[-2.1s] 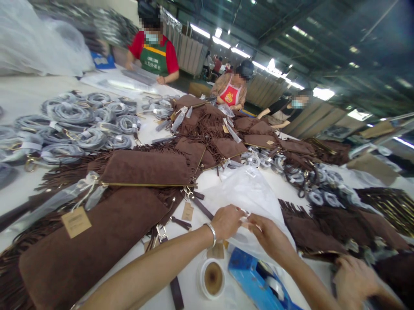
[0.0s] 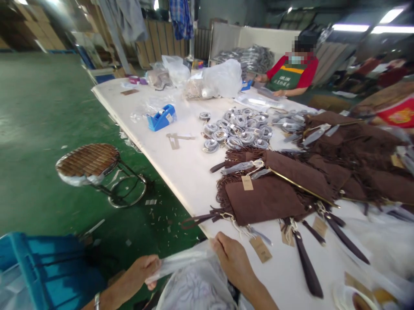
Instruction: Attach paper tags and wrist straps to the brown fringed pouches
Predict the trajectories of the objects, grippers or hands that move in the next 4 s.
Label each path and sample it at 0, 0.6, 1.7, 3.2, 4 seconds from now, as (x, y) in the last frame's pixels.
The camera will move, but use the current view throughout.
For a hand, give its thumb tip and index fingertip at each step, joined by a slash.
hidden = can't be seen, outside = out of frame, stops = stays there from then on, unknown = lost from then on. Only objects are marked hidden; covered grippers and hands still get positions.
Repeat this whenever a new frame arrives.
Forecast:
clear plastic sleeve: (182, 260) (158, 262) (172, 249) (171, 269) (197, 245)
dark brown wrist strap: (196, 222) (188, 247) (200, 231) (200, 238) (203, 239)
left hand: (161, 260)/(155, 277) (177, 248)/(172, 254) (175, 246)/(172, 253) (190, 247)/(188, 257) (220, 218)/(220, 230)
right hand: (215, 241)/(219, 253) (195, 231)/(192, 237) (199, 231)/(201, 228) (222, 225)/(218, 230) (233, 224)/(227, 215)

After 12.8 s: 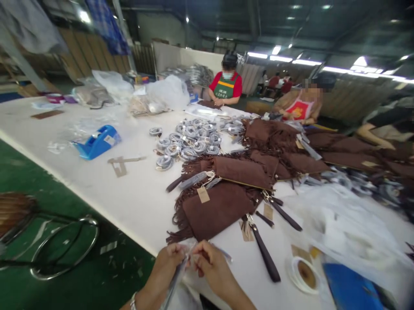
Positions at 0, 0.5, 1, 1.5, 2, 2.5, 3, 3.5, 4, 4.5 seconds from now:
clear plastic sleeve: (177, 276) (183, 259) (184, 262) (186, 259) (188, 252) (187, 254) (186, 255) (157, 271) (156, 267) (191, 258)
dark brown wrist strap: (178, 272) (184, 257) (184, 262) (186, 260) (187, 253) (186, 254) (187, 253) (188, 255) (190, 253) (190, 258)
left hand: (189, 248)/(189, 257) (188, 258)/(191, 253) (187, 248)/(188, 257) (186, 246)/(189, 252) (186, 244)/(189, 247) (185, 245)/(189, 244) (186, 244)/(188, 242) (186, 252)/(189, 244) (188, 254)/(190, 235) (189, 247)/(187, 234)
right hand: (196, 257)/(194, 259) (194, 251)/(189, 256) (194, 252)/(193, 242) (200, 256)/(195, 241) (198, 253)/(195, 254) (190, 251)/(190, 259) (189, 247)/(190, 255) (193, 246)/(191, 256) (195, 237)/(191, 258) (192, 248)/(194, 255)

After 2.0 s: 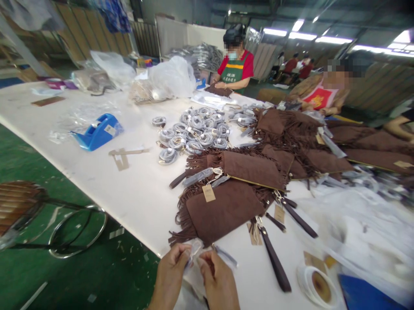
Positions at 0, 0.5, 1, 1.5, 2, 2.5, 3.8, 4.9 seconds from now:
clear plastic sleeve: (193, 258) (191, 259) (191, 261) (158, 279) (158, 275) (195, 264) (192, 282) (191, 298)
dark brown wrist strap: (191, 258) (190, 259) (191, 259) (192, 260) (195, 259) (195, 264) (193, 279) (192, 295)
left hand: (190, 249)/(193, 252) (189, 250)/(193, 247) (190, 250)/(193, 246) (190, 258)/(194, 248) (193, 260)/(194, 239) (193, 253)/(191, 237) (207, 259)/(210, 274) (205, 264)/(208, 262)
right hand: (203, 260)/(200, 260) (195, 257)/(195, 264) (193, 253)/(195, 260) (198, 252)/(195, 261) (200, 241)/(196, 265) (196, 252)/(199, 260) (204, 252)/(200, 263) (204, 257)/(201, 261)

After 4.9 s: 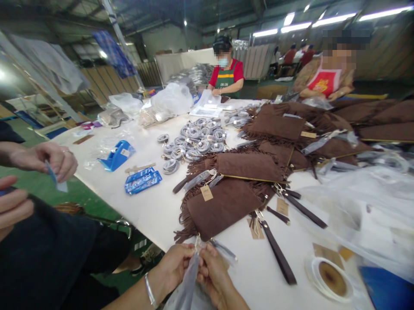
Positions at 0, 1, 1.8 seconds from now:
clear plastic sleeve: (188, 282) (176, 291) (165, 298)
dark brown wrist strap: (189, 280) (178, 288) (166, 294)
left hand: (201, 253)/(204, 252) (195, 256)/(197, 263) (185, 264)/(184, 272)
right hand: (199, 247)/(199, 252) (198, 240)/(200, 254) (202, 243)/(201, 241)

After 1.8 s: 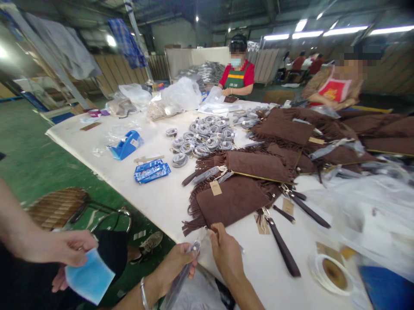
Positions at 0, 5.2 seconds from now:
clear plastic sleeve: (180, 279) (187, 270)
dark brown wrist strap: (182, 276) (188, 268)
left hand: (199, 250)/(197, 258) (199, 237)/(200, 244)
right hand: (214, 233)/(212, 231) (238, 262)/(239, 269)

